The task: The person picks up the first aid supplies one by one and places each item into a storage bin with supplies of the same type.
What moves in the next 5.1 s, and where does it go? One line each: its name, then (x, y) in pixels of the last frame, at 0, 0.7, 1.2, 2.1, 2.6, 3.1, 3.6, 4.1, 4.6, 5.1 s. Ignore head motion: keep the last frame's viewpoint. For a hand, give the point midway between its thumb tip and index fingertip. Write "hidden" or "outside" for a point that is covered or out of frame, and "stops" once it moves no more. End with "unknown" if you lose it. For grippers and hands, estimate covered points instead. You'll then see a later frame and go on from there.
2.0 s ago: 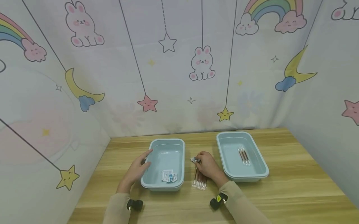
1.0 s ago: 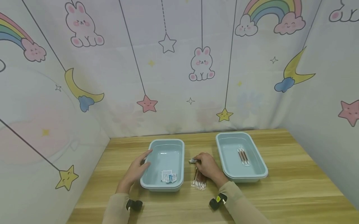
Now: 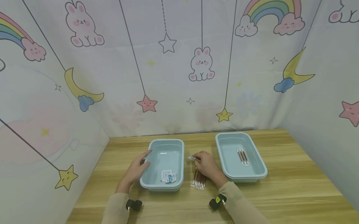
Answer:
blue and white wipe packet: (192, 158) (192, 157) (192, 156) (192, 155) (192, 154) (192, 152) (191, 151) stops
right hand: (191, 157) (190, 157) (190, 156) (191, 155) (191, 154) (192, 152) (191, 151) stops

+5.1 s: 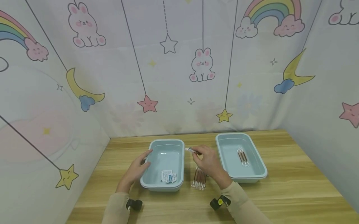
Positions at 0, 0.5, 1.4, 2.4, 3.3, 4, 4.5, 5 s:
blue and white wipe packet: (190, 150) (190, 150) (188, 152) (186, 152) (184, 154) (177, 160) stops
right hand: (189, 150) (188, 151) (186, 152) (184, 153) (182, 155) (176, 161) stops

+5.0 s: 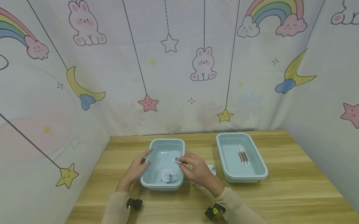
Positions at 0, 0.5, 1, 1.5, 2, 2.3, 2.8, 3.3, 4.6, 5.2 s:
blue and white wipe packet: (177, 161) (176, 176) stops
right hand: (175, 162) (175, 163) (176, 162) (179, 159) (182, 157) (184, 155) (188, 155) (194, 157) (195, 164) (196, 165)

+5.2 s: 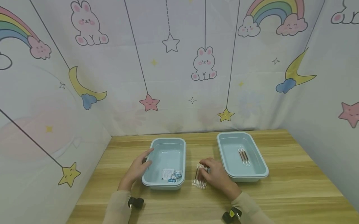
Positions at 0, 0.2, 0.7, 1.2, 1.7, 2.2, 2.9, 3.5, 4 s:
right hand: (197, 165) (197, 165) (198, 166) (200, 168) (200, 169) (203, 168) (204, 169) (199, 167) (200, 164)

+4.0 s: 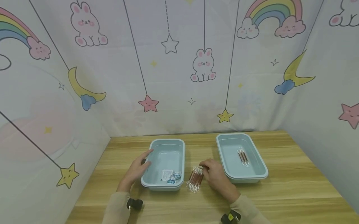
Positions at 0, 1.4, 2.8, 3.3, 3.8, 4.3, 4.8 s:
blue and white wipe packet: (203, 167) (199, 162) (195, 158) (191, 157) (191, 156) (189, 156) (188, 156)
right hand: (199, 165) (198, 155) (193, 152) (191, 150) (189, 149) stops

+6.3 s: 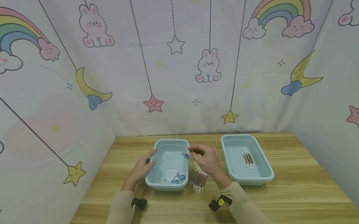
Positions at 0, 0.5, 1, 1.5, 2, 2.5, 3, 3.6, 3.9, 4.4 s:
blue and white wipe packet: (187, 156) (185, 157) (184, 157) (182, 157) (179, 159) (178, 159) (179, 160) (174, 174) stops
right hand: (187, 150) (185, 151) (184, 151) (182, 151) (180, 153) (179, 153) (178, 154) (180, 154) (181, 154) (188, 149)

